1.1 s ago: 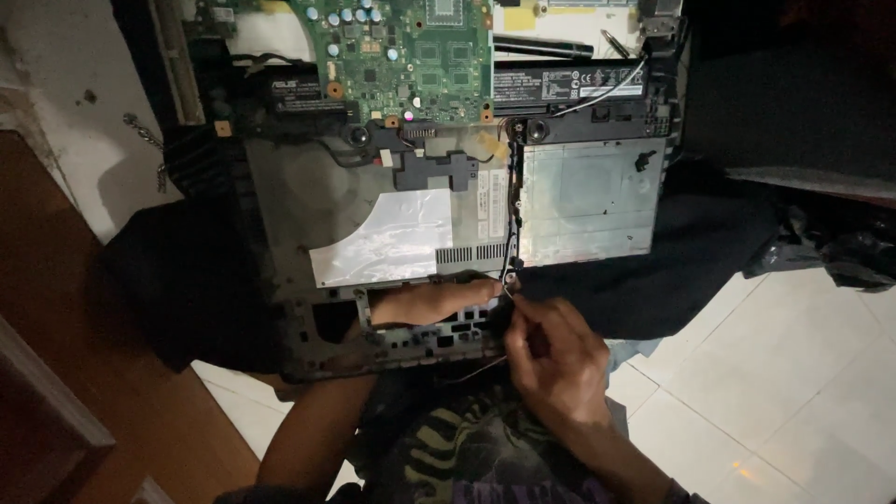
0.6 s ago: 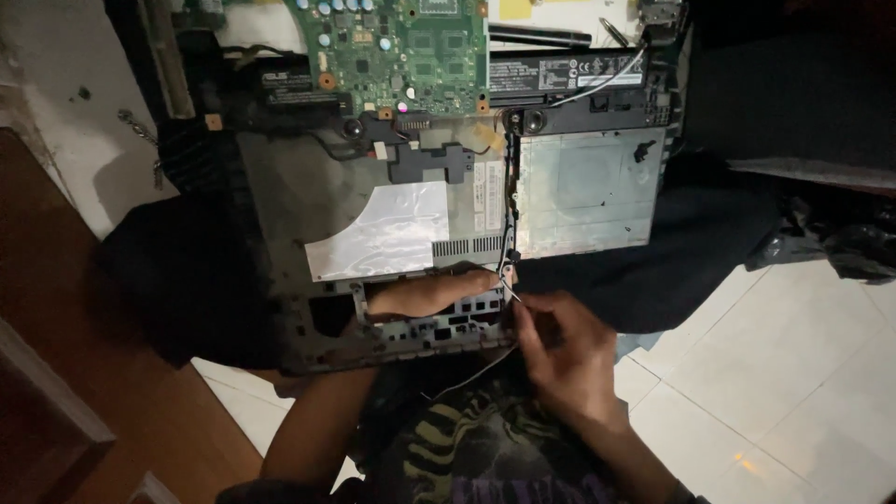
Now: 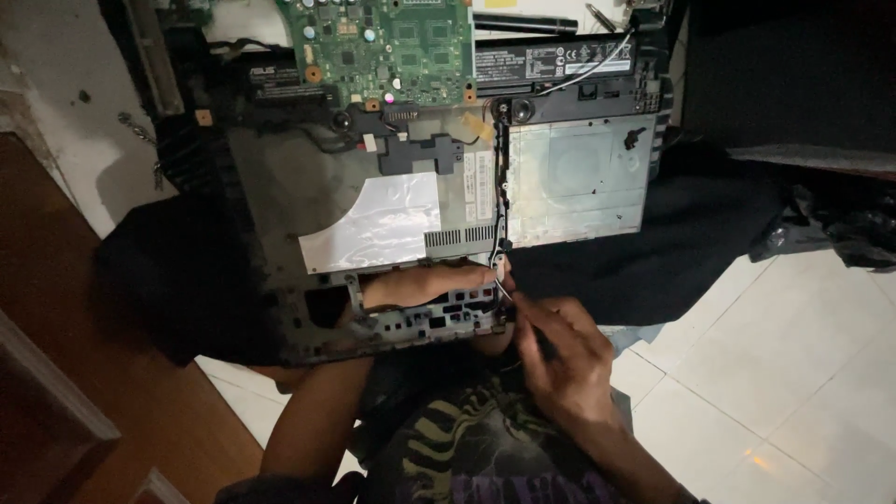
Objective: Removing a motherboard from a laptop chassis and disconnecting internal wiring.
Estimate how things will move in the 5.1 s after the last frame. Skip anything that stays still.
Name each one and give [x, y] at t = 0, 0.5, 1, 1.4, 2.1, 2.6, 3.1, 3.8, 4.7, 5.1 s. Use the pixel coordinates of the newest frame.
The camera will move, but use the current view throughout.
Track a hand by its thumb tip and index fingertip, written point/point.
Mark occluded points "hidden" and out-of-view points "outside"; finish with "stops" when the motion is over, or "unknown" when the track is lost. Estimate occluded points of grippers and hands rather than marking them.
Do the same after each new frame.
left hand: [493, 274]/[516, 290] [488, 277]/[516, 286] [490, 270]/[517, 284] [489, 276]/[517, 283] [490, 276]/[517, 284] [491, 273]/[516, 284] [491, 279]/[516, 271] [493, 279]/[519, 283] [484, 282]/[509, 280] [488, 286]/[518, 285]
right hand: [521, 318]/[518, 295] [504, 314]/[502, 298] [503, 318]/[500, 297] [509, 320]/[508, 306] [500, 331]/[500, 304] [507, 317]/[506, 303] [505, 313]/[509, 299] [504, 309]/[505, 309] [507, 307]/[504, 303] [497, 313]/[500, 303]

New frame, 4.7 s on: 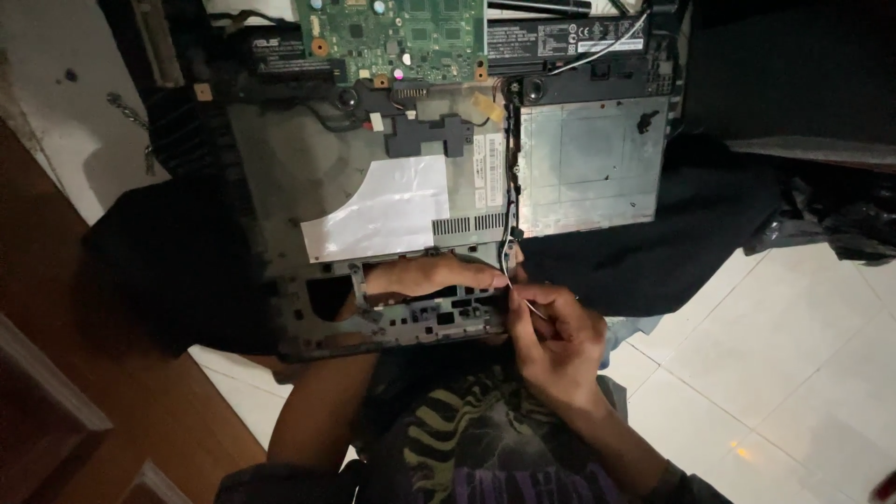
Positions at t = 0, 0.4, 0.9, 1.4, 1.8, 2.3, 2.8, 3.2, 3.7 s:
left hand: [489, 275]/[514, 275] [494, 279]/[522, 281] [494, 279]/[524, 286] [501, 278]/[526, 290] [503, 275]/[524, 276] [499, 268]/[528, 264] [494, 248]/[526, 241] [493, 243]/[525, 232] [490, 260]/[525, 257]

